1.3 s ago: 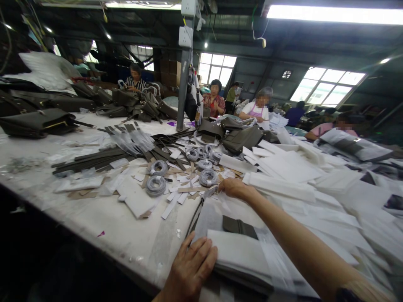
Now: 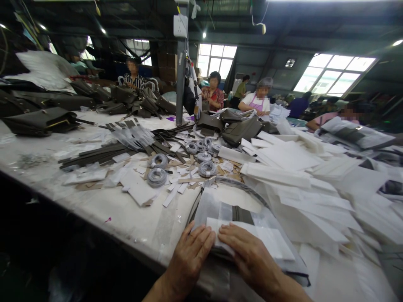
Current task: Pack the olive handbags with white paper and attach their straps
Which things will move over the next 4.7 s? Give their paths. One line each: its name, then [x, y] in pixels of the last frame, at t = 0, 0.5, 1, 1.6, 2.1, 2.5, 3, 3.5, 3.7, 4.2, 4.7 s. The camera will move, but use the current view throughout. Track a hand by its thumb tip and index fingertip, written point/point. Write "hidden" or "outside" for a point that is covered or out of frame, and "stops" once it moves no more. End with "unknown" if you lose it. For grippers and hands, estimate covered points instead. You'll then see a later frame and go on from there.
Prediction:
olive handbag wrapped in white paper: [241, 231] [243, 232] [247, 235] [247, 234] [249, 238] [250, 239] [250, 238] [249, 238] [250, 238] [248, 237] [246, 234]
translucent white paper strip: [214, 226] [212, 224] [218, 230] [221, 254] [224, 260] [224, 263] [226, 276] [224, 285] outside [240, 261] [228, 223]
left hand: [204, 250]/[215, 235] [208, 247]/[218, 236] [209, 247]/[219, 237] [208, 240]/[221, 229] [216, 249]/[224, 240] [216, 253]/[225, 242] [224, 253]/[226, 251] [220, 251]/[228, 253] [219, 253]/[227, 254] [223, 258]/[228, 253] [219, 237]/[222, 246]
right hand: [231, 245]/[215, 234] [215, 224]/[211, 228] [222, 275]/[210, 273] [226, 293]/[216, 287] outside [239, 290]/[227, 294] outside outside/[224, 285] [231, 297]/[216, 285] [239, 250]/[232, 250] [230, 217]/[231, 222]

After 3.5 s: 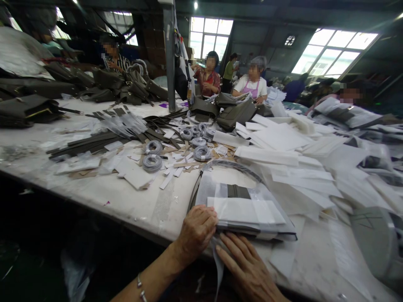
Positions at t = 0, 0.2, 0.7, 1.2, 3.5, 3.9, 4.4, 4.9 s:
translucent white paper strip: [217, 247] [216, 265] [230, 228] [222, 200] hidden [220, 194] stops
piece of clear tape: hidden hidden hidden hidden outside [279, 225] [220, 193] hidden
left hand: [213, 222]/[220, 223] [213, 223]/[220, 224] [216, 227]/[220, 223] [213, 211]/[215, 218] unknown
right hand: [233, 261]/[217, 248] [223, 256]/[210, 248] [230, 219]/[224, 220] [223, 194]/[224, 198] outside [286, 225]/[292, 233] [223, 196]/[221, 192] [219, 178]/[221, 175]

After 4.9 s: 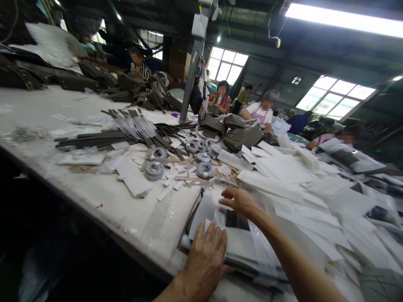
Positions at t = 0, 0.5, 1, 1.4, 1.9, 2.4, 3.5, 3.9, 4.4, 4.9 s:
olive handbag wrapped in white paper: [236, 240] [214, 251] [210, 240] [211, 228] [202, 215] [208, 226] [209, 228] [212, 218] [209, 215] [213, 221]
translucent white paper strip: [219, 220] [202, 229] [200, 223] stops
coiled strap in translucent wrap: [205, 170] [205, 170] [205, 170] [205, 170] [203, 170] [211, 201] [208, 199] stops
left hand: [233, 268]/[228, 232] [191, 260]/[210, 245] unknown
right hand: [221, 201]/[222, 197] [206, 214]/[208, 219] [207, 228]/[203, 217] [206, 226]/[202, 219] [206, 177]/[202, 170] [211, 181]/[210, 179] [210, 191]/[212, 188] [212, 192]/[212, 189] [239, 190]/[235, 192] [242, 187]/[238, 190]

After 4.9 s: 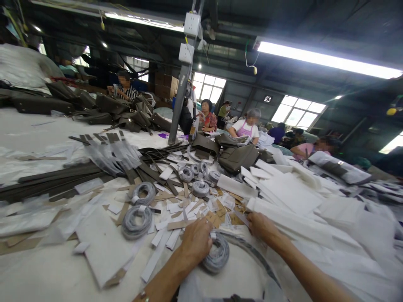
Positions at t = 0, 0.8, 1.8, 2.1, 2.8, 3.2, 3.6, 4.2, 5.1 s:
olive handbag wrapped in white paper: [230, 297] [196, 296] [195, 290] [210, 300] outside outside outside outside outside
coiled strap in translucent wrap: [214, 253] [218, 254] [218, 253] [217, 250] [219, 245] [218, 245] [218, 245] [214, 247] [212, 252]
small white paper piece: hidden hidden [187, 193] [210, 199] [239, 235] [231, 236] [218, 226] [209, 229] [215, 228]
left hand: [209, 240]/[211, 233] [210, 242]/[211, 231] [210, 241]/[211, 231] [210, 238]/[212, 229] [210, 234]/[213, 226] [210, 233]/[213, 227] [212, 230]/[217, 223] [208, 218]/[206, 237] [216, 232]/[215, 233]
right hand: [253, 224]/[249, 228] [193, 195]/[186, 188] [189, 199]/[186, 201] [202, 209]/[203, 209] [229, 243]/[229, 243] [225, 246]/[227, 250] [225, 236]/[218, 236] [220, 237]/[217, 239] [217, 232]/[220, 231]

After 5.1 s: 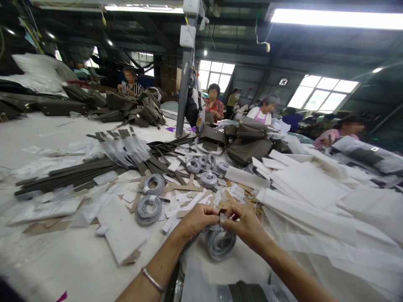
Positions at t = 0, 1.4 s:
right hand: [224, 221]/[228, 220] [225, 223]/[219, 224]

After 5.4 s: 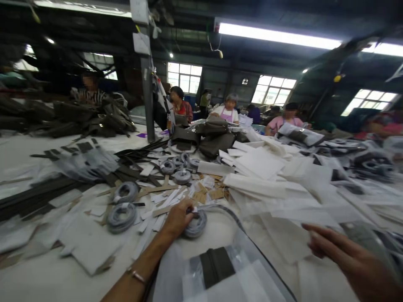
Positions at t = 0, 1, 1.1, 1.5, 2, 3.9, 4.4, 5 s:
piece of clear tape: [307, 235] [193, 211] [193, 212] hidden hidden hidden hidden hidden
piece of clear tape: hidden hidden hidden hidden hidden hidden outside [219, 208]
right hand: [287, 231]/[282, 214] [191, 213]/[194, 209] [192, 213]/[195, 207] [193, 207]/[195, 200] [189, 205]/[191, 202] outside outside [225, 210]/[226, 208]

